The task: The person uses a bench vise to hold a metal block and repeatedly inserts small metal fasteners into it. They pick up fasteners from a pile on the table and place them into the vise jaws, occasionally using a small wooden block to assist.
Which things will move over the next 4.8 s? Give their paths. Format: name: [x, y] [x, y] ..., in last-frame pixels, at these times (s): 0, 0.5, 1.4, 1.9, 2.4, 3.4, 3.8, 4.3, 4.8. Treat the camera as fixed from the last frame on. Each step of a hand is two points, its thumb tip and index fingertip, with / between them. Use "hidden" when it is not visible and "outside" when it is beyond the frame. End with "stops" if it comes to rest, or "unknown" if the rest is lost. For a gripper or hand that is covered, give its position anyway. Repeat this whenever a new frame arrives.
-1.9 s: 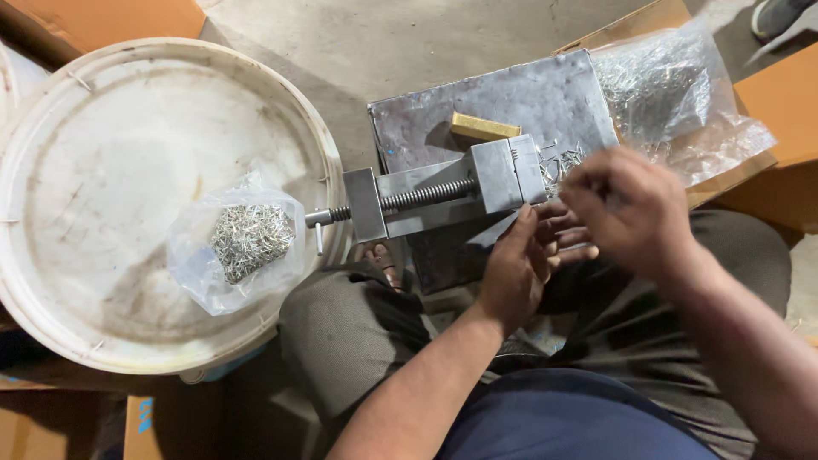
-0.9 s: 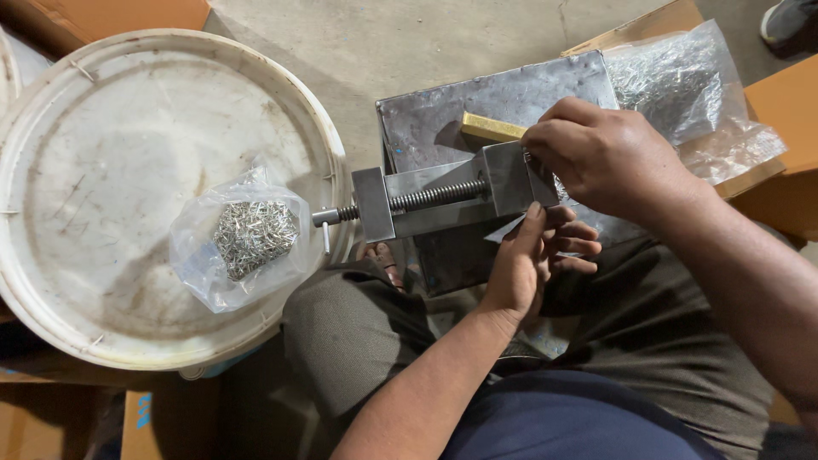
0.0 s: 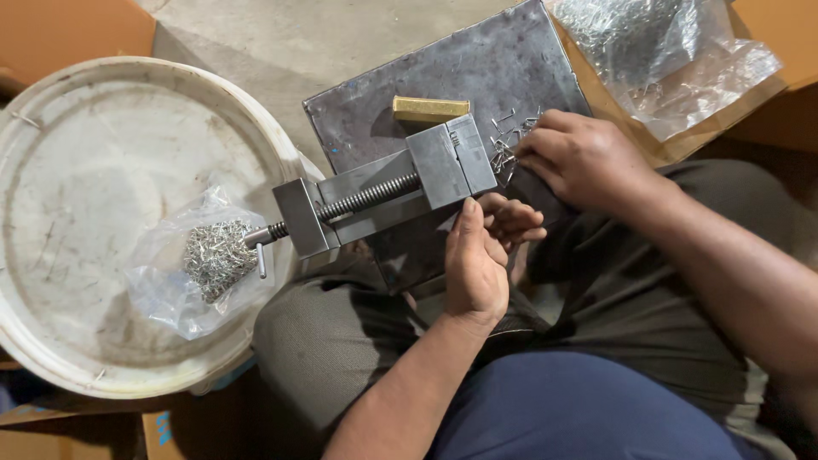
small metal pin: [514, 152] [548, 149] [547, 200] [511, 205] [485, 192] [500, 193] [495, 140] [464, 128] hidden
left hand: [467, 204]/[506, 203] [505, 189]/[525, 159] [510, 194]/[540, 202] [497, 201]/[510, 214] [467, 201]/[485, 212] [484, 197]/[499, 204] [471, 211]/[493, 235] [487, 204]/[503, 221] [482, 200]/[502, 219]
right hand: [522, 162]/[521, 151] [556, 148]/[555, 136] [564, 198]/[569, 187] [527, 213]/[521, 198] [502, 192]/[501, 184] [519, 196]/[511, 190] [505, 147]/[506, 133] [478, 130]/[481, 115] [499, 118]/[498, 105]

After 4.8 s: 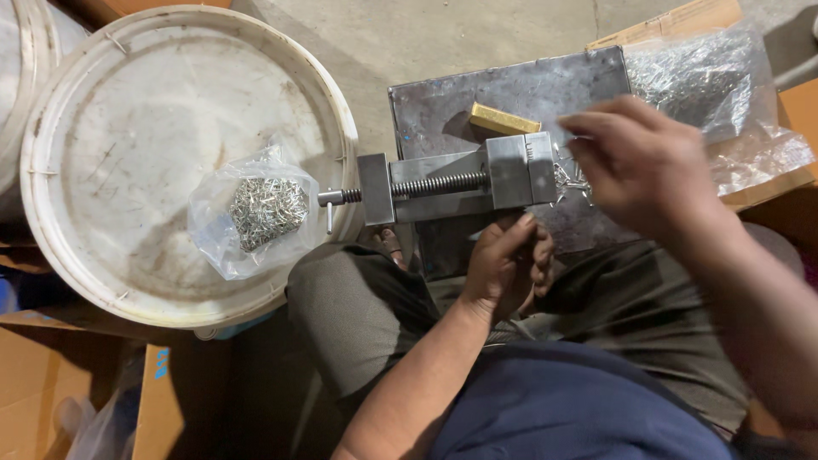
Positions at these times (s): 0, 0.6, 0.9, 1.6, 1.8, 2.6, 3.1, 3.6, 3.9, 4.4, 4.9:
small metal pin: hidden [546, 240] [544, 239] [538, 235] [531, 232] [530, 147] hidden hidden hidden hidden hidden
small metal pin: hidden hidden hidden hidden hidden hidden hidden [519, 251] [512, 251] [526, 245] [530, 147]
left hand: [527, 215]/[541, 236] [531, 240]/[534, 259] [544, 251]/[541, 258] [526, 236]/[531, 239] [514, 228]/[522, 234] [471, 212]/[524, 220] [454, 212]/[531, 222] [448, 222]/[542, 220] [453, 219]/[546, 214] [460, 212]/[549, 212] [461, 211]/[547, 212]
right hand: [567, 145]/[569, 134] [559, 248]/[561, 236] [560, 261]/[555, 239] [548, 243]/[544, 233] [543, 237]/[544, 227] [541, 145]/[546, 135] [582, 180]/[586, 171] [546, 265]/[534, 249] [552, 263]/[529, 250] [547, 251]/[547, 234] [538, 143]/[547, 132]

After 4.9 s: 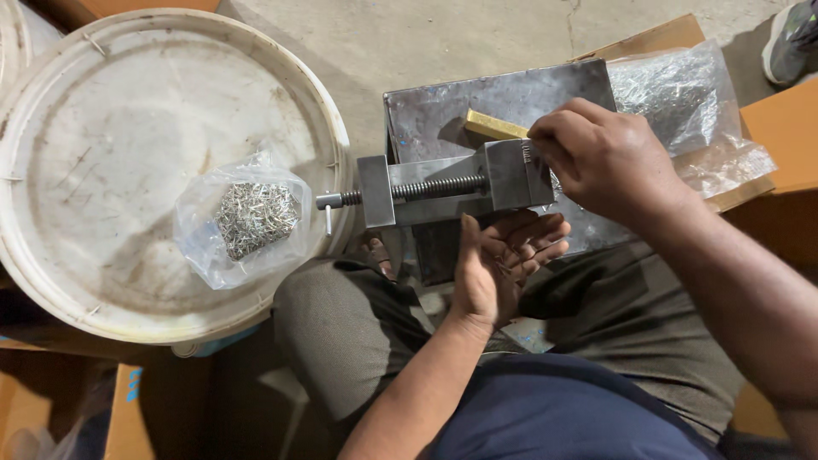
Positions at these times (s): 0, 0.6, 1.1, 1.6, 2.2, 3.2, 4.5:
handful of small metal pins: [511, 259] [508, 262] [511, 278] [511, 276] hidden hidden [508, 277]
small metal pin: hidden hidden [519, 251] [534, 244] [541, 242] [528, 162] hidden
left hand: [460, 212]/[542, 212] [458, 212]/[542, 214] [461, 220]/[539, 215] [483, 221]/[540, 223] [532, 247]/[537, 254] [498, 225]/[521, 231] [452, 222]/[536, 214]
right hand: [536, 144]/[544, 133] [541, 149]/[532, 134] [542, 265]/[528, 248] [544, 254]/[545, 237] [555, 244]/[551, 240] [539, 170]/[543, 159] [527, 270]/[515, 253]

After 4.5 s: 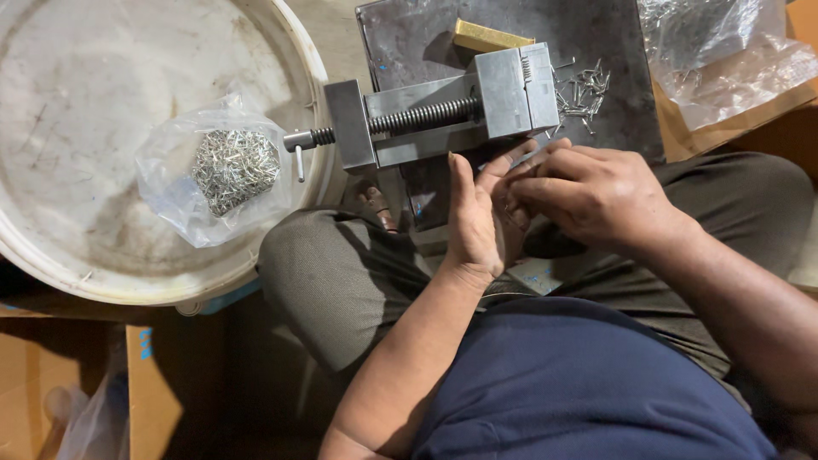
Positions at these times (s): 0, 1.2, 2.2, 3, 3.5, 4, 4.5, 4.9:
small metal pin: [510, 194] [536, 85] [529, 67] [527, 62] hidden hidden hidden hidden
small metal pin: hidden hidden hidden hidden hidden hidden [508, 194] [522, 167]
left hand: [445, 154]/[540, 138] [485, 154]/[510, 165] [492, 150]/[518, 160] [489, 151]/[520, 161] [426, 157]/[526, 152] [420, 156]/[545, 141] [463, 151]/[526, 155] [507, 164]/[514, 180]
right hand: [531, 201]/[517, 184] [550, 94]/[557, 83] [540, 71]/[544, 62] [539, 68]/[545, 58] [573, 130]/[577, 116] [525, 211]/[490, 191] [522, 201]/[518, 185] [532, 179]/[535, 161]

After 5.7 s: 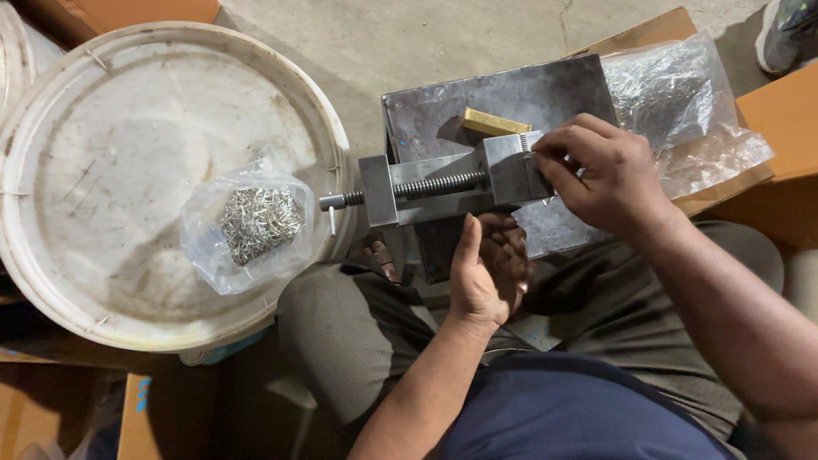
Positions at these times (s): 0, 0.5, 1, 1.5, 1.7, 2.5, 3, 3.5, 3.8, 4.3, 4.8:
small metal pin: hidden hidden hidden [508, 272] [511, 278] [530, 234] [530, 156] [529, 154] hidden hidden hidden
left hand: [467, 217]/[507, 224] [452, 216]/[507, 218] [440, 218]/[506, 218] [440, 223]/[517, 220] [446, 221]/[515, 219] [500, 228]/[508, 242] [473, 218]/[505, 228] [454, 219]/[507, 221] [446, 219]/[516, 221] [438, 224]/[532, 212] [438, 224]/[530, 212]
right hand: [541, 155]/[543, 147] [537, 152]/[538, 142] [555, 201]/[557, 189] [522, 290]/[518, 277] [527, 287]/[525, 271] [534, 228]/[543, 221] [541, 161]/[547, 154] [541, 163]/[544, 149] [541, 254]/[540, 240] [523, 281]/[501, 258] [517, 288]/[507, 273]

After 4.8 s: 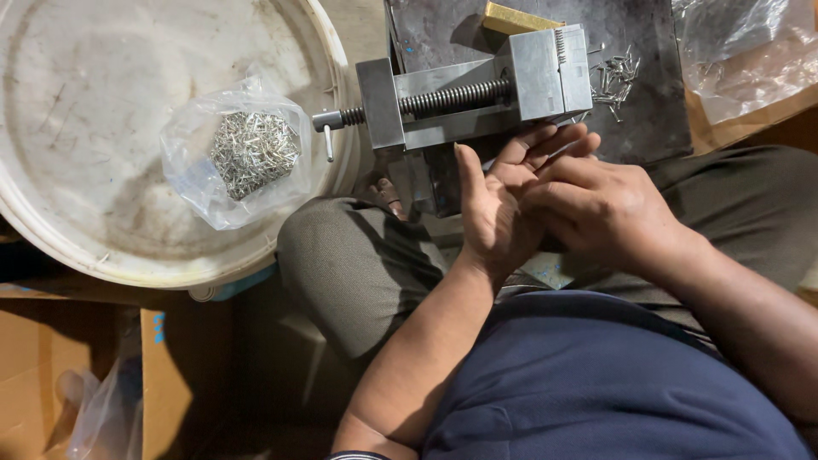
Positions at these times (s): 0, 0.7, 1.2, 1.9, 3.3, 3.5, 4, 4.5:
small metal pin: [521, 202] [554, 156] [552, 157] [562, 62] hidden hidden hidden hidden
small metal pin: hidden hidden hidden hidden [534, 193] [550, 159] [565, 157] [557, 154]
left hand: [449, 147]/[556, 131] [543, 161]/[543, 172] [533, 150]/[537, 166] [492, 141]/[533, 149] [467, 142]/[551, 134] [525, 149]/[552, 153] [560, 168]/[565, 164] [545, 160]/[550, 164]
right hand: [536, 217]/[526, 200] [569, 173]/[563, 147] [567, 162]/[570, 144] [572, 71]/[576, 55] [545, 198]/[545, 183] [558, 172]/[566, 156] [577, 163]/[579, 153] [568, 163]/[576, 150]

